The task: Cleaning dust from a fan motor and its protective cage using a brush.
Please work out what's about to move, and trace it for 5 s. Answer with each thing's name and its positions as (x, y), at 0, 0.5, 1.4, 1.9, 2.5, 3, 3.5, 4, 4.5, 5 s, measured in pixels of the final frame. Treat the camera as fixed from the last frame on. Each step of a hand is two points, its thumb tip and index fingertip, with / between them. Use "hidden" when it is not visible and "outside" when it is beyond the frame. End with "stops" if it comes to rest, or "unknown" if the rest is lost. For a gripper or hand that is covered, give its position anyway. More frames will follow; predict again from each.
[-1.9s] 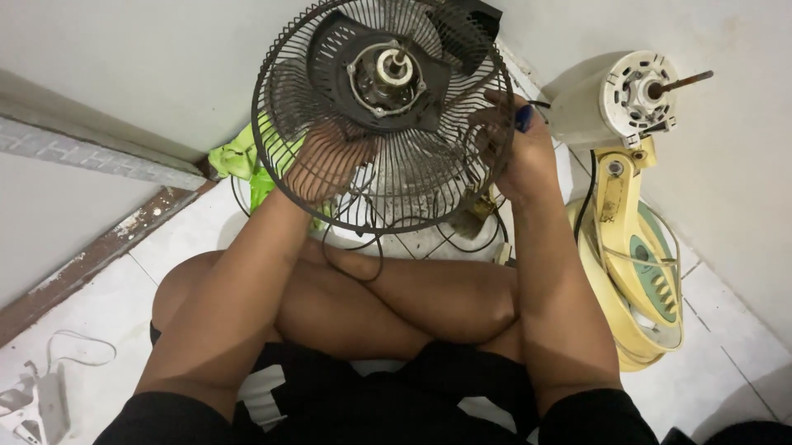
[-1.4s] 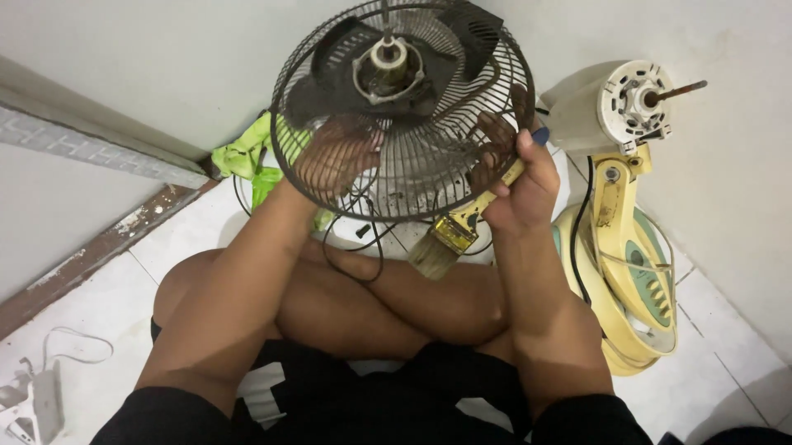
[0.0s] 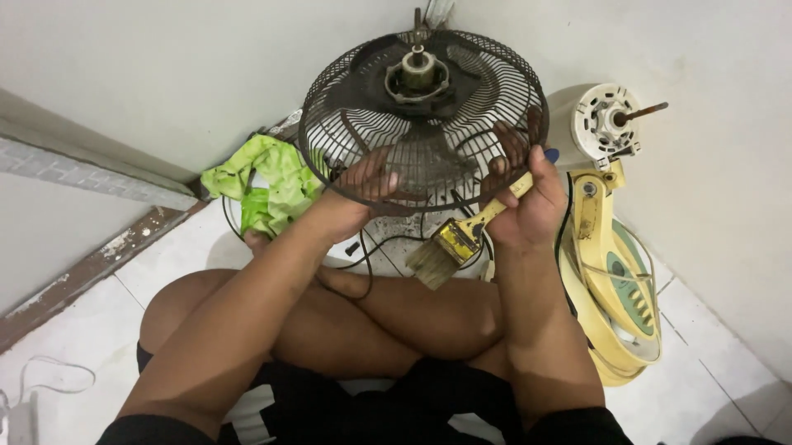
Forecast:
black wire fan cage with motor: (423, 120) (453, 101) (384, 137) (356, 134) (354, 141) (373, 142) (368, 142) (355, 145) (356, 139) (360, 145)
yellow paintbrush with blue tip: (476, 225) (494, 218) (456, 214) (500, 200) (471, 189) (480, 182) (443, 185) (466, 186) (472, 176) (462, 185)
left hand: (395, 181)/(400, 148) (384, 180)/(387, 154) (394, 195)/(384, 185) (384, 186)/(366, 157) (376, 179)/(375, 167) (393, 179)/(378, 167) (387, 182)/(385, 167) (396, 193)/(386, 194) (388, 188)/(382, 181) (389, 195)/(381, 164)
right hand: (545, 147)/(522, 133) (573, 141)/(551, 131) (481, 150)/(473, 144) (546, 153)/(524, 171) (524, 185)/(511, 184) (519, 204)/(506, 193) (469, 190)/(464, 181) (499, 192)/(495, 186) (505, 193)/(498, 183) (490, 193)/(486, 187)

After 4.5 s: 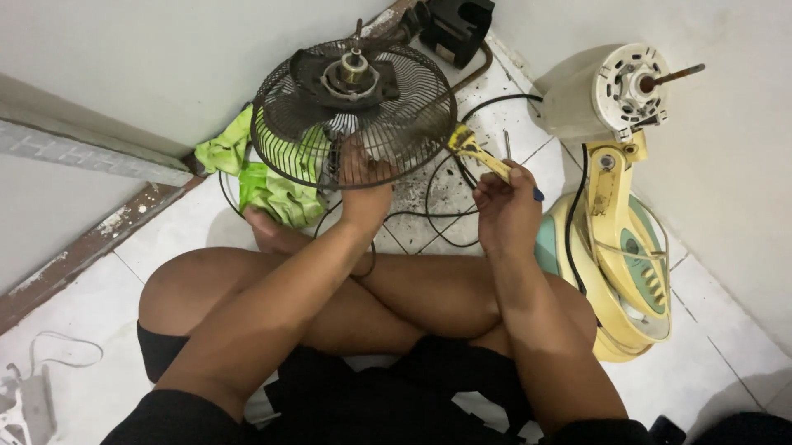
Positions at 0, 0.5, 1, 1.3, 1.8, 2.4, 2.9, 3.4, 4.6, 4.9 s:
black wire fan cage with motor: (354, 112) (359, 118) (352, 116) (348, 112) (354, 109) (351, 108) (371, 127) (370, 126) (371, 119) (366, 118)
yellow paintbrush with blue tip: (478, 153) (466, 163) (456, 160) (469, 163) (472, 155) (478, 163) (452, 161) (443, 169) (452, 175) (455, 179)
left hand: (388, 166)/(381, 158) (388, 173)/(380, 139) (394, 164)/(381, 141) (391, 164)/(379, 155) (391, 158)/(376, 141) (381, 161)/(366, 134) (402, 155)/(394, 145) (409, 163)/(375, 139) (390, 159)/(377, 137) (386, 156)/(368, 137)
right hand: (513, 172)/(505, 162) (497, 172)/(492, 165) (490, 169)/(485, 161) (501, 173)/(496, 165) (503, 171)/(498, 163) (515, 173)/(507, 163) (482, 169)/(476, 160) (463, 175)/(465, 167) (477, 187)/(479, 175) (484, 189)/(483, 177)

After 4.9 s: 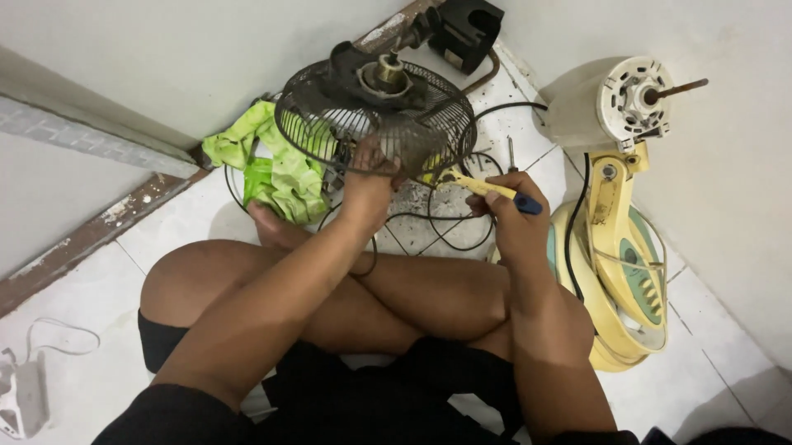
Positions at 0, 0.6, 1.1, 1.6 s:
black wire fan cage with motor: (375, 117) (381, 124) (389, 131) (390, 134)
yellow paintbrush with blue tip: (463, 180) (463, 180) (456, 189) (483, 180)
left hand: (394, 156)/(376, 136) (401, 169)/(393, 139) (388, 171)/(381, 149) (393, 185)/(393, 159)

